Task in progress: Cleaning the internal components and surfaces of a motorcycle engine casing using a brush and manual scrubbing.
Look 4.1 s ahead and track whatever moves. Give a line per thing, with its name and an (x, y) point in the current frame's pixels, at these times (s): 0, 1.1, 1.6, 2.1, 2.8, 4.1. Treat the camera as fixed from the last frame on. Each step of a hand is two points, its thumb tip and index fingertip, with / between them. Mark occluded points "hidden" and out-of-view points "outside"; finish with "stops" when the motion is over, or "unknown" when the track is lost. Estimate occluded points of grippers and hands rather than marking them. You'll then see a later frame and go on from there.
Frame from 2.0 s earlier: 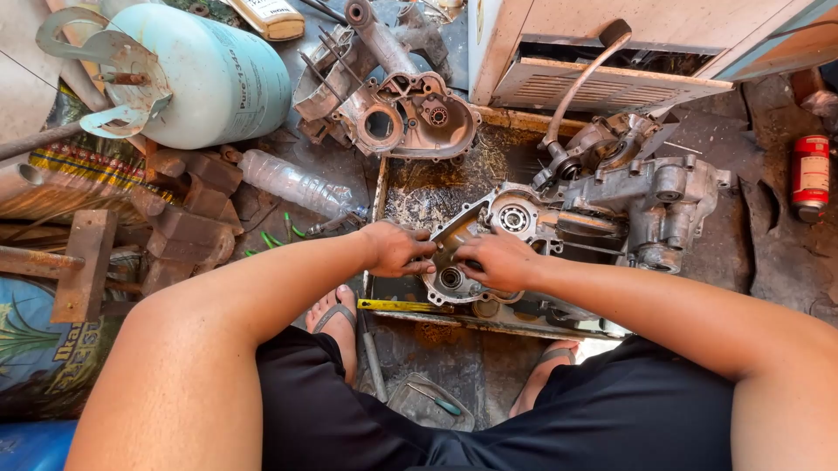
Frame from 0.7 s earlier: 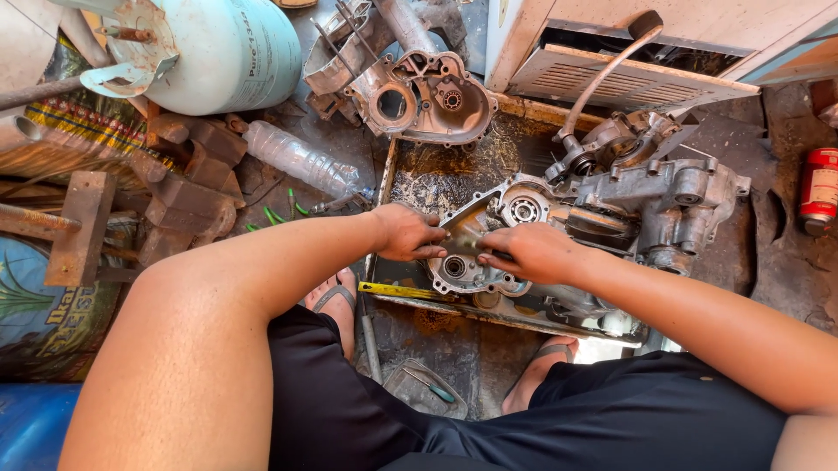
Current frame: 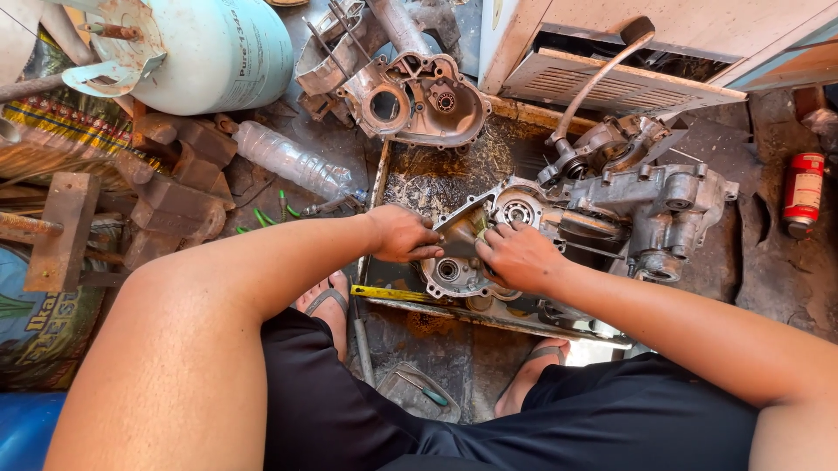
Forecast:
small black-handled cleaning brush: (483, 235) (466, 264) (466, 254) (490, 228) (498, 236) (486, 252)
right hand: (484, 269)/(487, 250) (471, 276)/(470, 270) (467, 262)/(463, 259) (479, 230)/(498, 253) (494, 244)/(517, 264) (476, 262)/(495, 266)

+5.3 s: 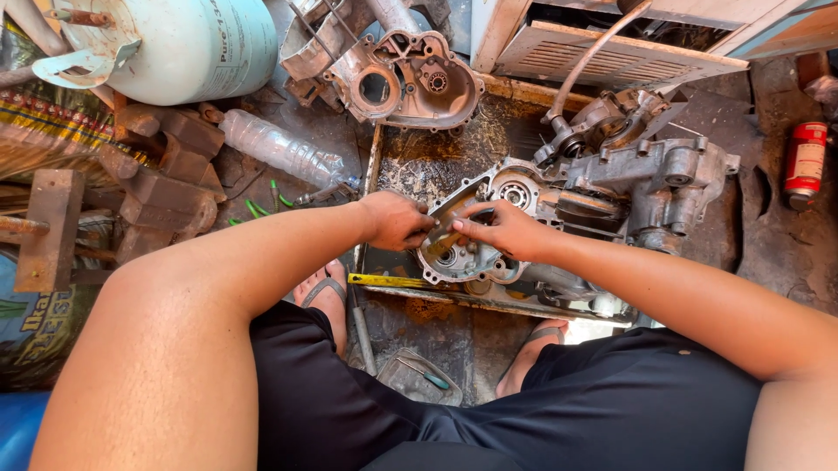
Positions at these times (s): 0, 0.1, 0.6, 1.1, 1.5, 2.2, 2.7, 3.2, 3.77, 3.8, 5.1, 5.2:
small black-handled cleaning brush: (458, 232) (470, 236) (464, 212) (462, 222) (466, 244) (460, 245) (456, 237) (456, 245) (455, 242) (455, 244) (458, 251) (460, 250)
left hand: (424, 240)/(419, 231) (425, 240)/(420, 231) (420, 210)/(425, 198) (429, 218)/(423, 213) (426, 220)/(422, 213) (425, 225)/(418, 215) stops
right hand: (453, 226)/(451, 238) (457, 233)/(458, 245) (454, 214)/(449, 211) (456, 228)/(449, 226) (457, 249)/(454, 246) (451, 254)/(454, 256) (448, 249)/(460, 247) (455, 259)/(458, 256) (451, 255)/(453, 254) (450, 254)/(453, 253) (457, 262)/(461, 255) (451, 257)/(455, 257)

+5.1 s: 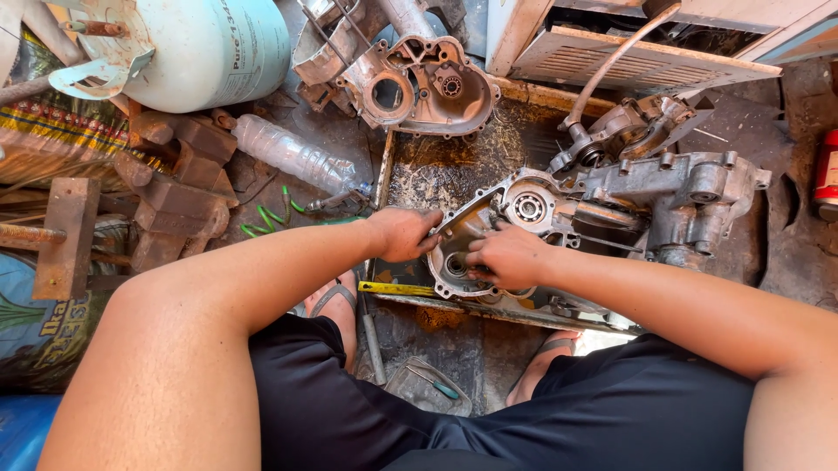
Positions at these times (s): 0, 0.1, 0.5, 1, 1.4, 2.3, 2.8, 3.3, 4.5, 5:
small black-handled cleaning brush: (474, 266) (475, 264) (477, 263) (478, 250) (482, 257) (483, 260) (473, 259) (475, 258) (470, 245) (472, 222)
left hand: (439, 240)/(435, 226) (439, 240)/(437, 226) (437, 241)/(435, 227) (436, 241)/(434, 226) (435, 242)/(435, 227) (440, 245)/(429, 224) (408, 221)/(410, 212) (401, 229)/(403, 224) (397, 229)/(400, 228) (394, 226)/(398, 227)
right hand: (473, 277)/(477, 269) (467, 272)/(471, 271) (465, 275)/(469, 272) (472, 265)/(479, 258) (466, 266)/(472, 267) (478, 270)/(480, 269) (462, 268)/(466, 268) (469, 267)/(477, 265) (465, 243)/(471, 250) (459, 213)/(472, 235)

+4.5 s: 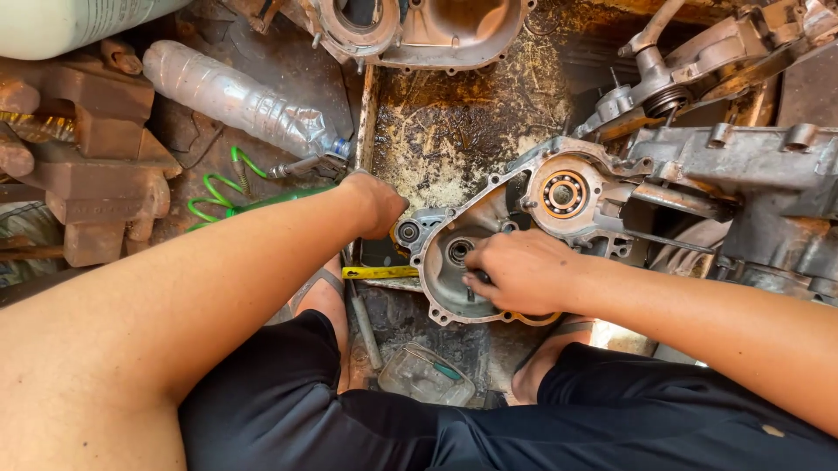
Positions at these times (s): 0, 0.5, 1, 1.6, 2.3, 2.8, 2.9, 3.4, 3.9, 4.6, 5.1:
small black-handled cleaning brush: (477, 280) (480, 256) (482, 248) (493, 284) (481, 255) (485, 244) (488, 259) (497, 264) (486, 267) (487, 313) (491, 310)
left hand: (384, 220)/(389, 213) (380, 216)/(387, 211) (392, 215)/(395, 203) (469, 225)/(447, 217) (465, 215)/(446, 211) (467, 214)/(448, 214) (467, 213)/(446, 212) (464, 212)/(448, 213) (467, 213)/(450, 211) (450, 243)/(432, 220) (439, 277)/(443, 221)
right hand: (470, 281)/(478, 283) (462, 245)/(479, 271) (458, 241)/(482, 271) (470, 288)/(472, 289) (459, 264)/(470, 277) (464, 255)/(476, 265) (476, 265)/(483, 268) (473, 269)/(474, 282) (453, 272)/(446, 283) (465, 331)/(468, 309) (484, 324)/(498, 315)

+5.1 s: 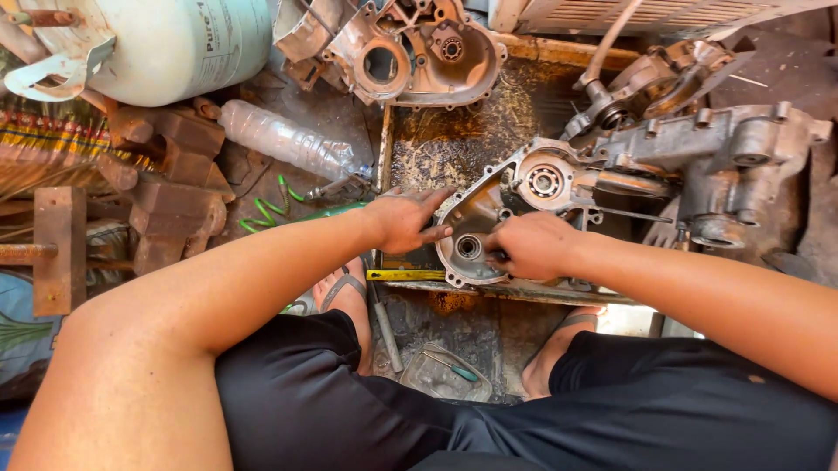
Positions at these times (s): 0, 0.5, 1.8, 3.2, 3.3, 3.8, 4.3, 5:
small black-handled cleaning brush: (496, 255) (483, 254) (483, 240) (409, 282) (411, 282) (487, 317) (502, 222) (500, 230)
green plastic bottle: (330, 213) hidden (346, 224) (330, 223) stops
left hand: (453, 230)/(453, 194) (412, 210)/(414, 191) (355, 240)/(347, 205) (452, 230)/(459, 197) (450, 234)/(459, 198) (443, 230)/(446, 191) (443, 226)/(433, 220) (440, 225)/(432, 217)
right hand: (491, 265)/(502, 261) (475, 263)/(479, 261) (476, 248)/(478, 243) (411, 305)/(411, 291) (411, 302)/(410, 287) (482, 326)/(470, 317) (490, 220)/(485, 222) (497, 237)/(503, 239)

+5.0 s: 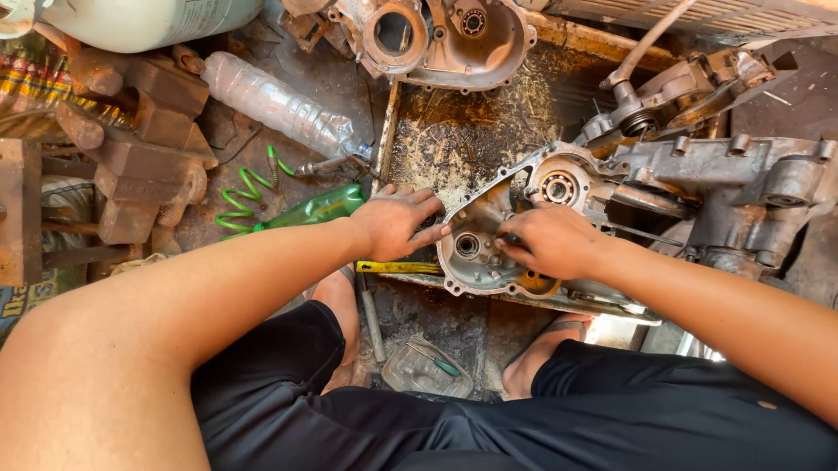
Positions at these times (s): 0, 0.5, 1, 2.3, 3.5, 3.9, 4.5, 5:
small black-handled cleaning brush: (508, 241) (490, 246) (480, 240) (487, 246) (498, 255) (491, 255) (495, 272) (490, 240)
right hand: (505, 248)/(510, 251) (484, 257)/(487, 257) (474, 246)/(475, 239) (484, 256)/(480, 243) (485, 266)/(488, 260) (476, 264)/(474, 263) (487, 288)/(495, 284) (481, 247)/(484, 241)

